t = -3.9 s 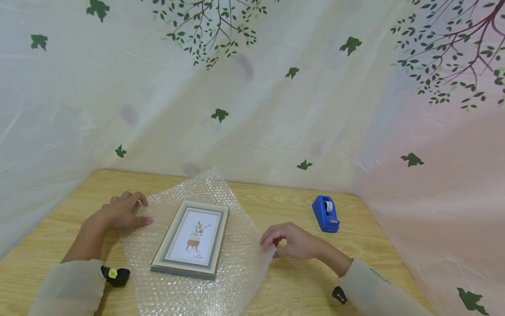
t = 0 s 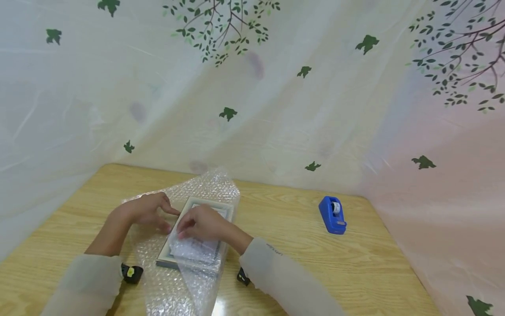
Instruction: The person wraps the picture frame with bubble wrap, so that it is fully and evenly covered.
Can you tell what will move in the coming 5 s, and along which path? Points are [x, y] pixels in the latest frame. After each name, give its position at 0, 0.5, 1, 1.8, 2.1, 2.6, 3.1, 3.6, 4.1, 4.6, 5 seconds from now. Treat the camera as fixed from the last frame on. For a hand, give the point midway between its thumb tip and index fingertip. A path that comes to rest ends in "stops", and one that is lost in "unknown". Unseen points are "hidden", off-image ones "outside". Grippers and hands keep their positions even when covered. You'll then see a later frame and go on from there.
left hand: [175, 223] [174, 224] [172, 229] [166, 237] [166, 238] [168, 237] [177, 226] [177, 223] stops
right hand: [179, 235] [178, 238] [182, 238] [185, 238] [189, 235] [222, 216] [231, 215] [229, 215] [232, 214] [228, 216] [227, 217]

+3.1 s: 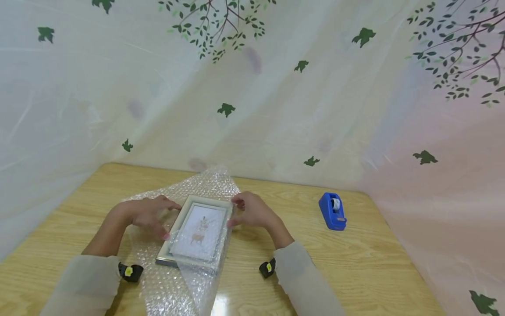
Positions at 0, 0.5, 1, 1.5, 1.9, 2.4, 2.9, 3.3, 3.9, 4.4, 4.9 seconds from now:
left hand: [177, 225] [177, 221] [179, 220] [179, 221] [180, 219] [167, 200] [132, 195] [142, 195] [180, 190] [196, 204] [205, 211]

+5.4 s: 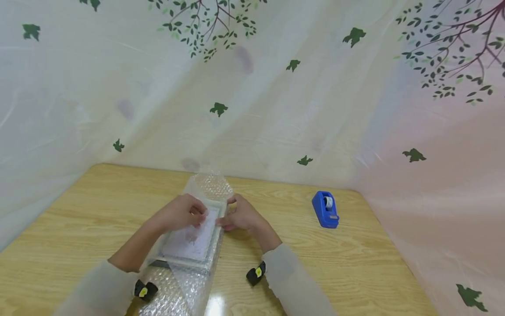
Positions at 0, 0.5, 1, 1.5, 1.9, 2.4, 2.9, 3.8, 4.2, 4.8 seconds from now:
left hand: [206, 218] [207, 227] [207, 229] [185, 214] [177, 215] [183, 218] [186, 220] [193, 224] stops

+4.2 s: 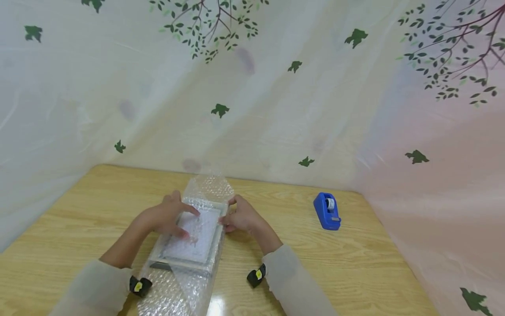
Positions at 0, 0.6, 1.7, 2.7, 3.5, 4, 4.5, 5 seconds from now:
right hand: [223, 214] [223, 213] [232, 199] [216, 183] [214, 189] [210, 202] [213, 170] [210, 168]

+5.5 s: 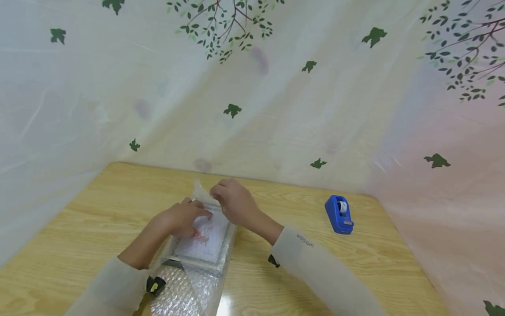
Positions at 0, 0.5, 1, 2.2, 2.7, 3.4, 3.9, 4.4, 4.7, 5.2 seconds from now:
left hand: [207, 228] [205, 227] [198, 230] [195, 199] [196, 200] [191, 204] [197, 211] stops
right hand: [213, 196] [212, 216] [212, 226] [214, 237] [212, 237] [211, 240] [210, 239] [211, 237] stops

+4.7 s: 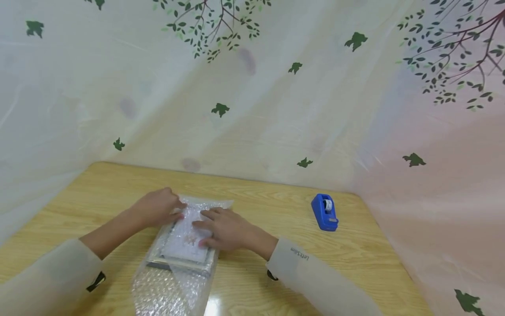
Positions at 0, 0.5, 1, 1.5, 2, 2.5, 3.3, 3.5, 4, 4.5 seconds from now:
left hand: [185, 213] [184, 212] [164, 225] [143, 265] [141, 287] [144, 291] [147, 296] [152, 282] [161, 253] [168, 265]

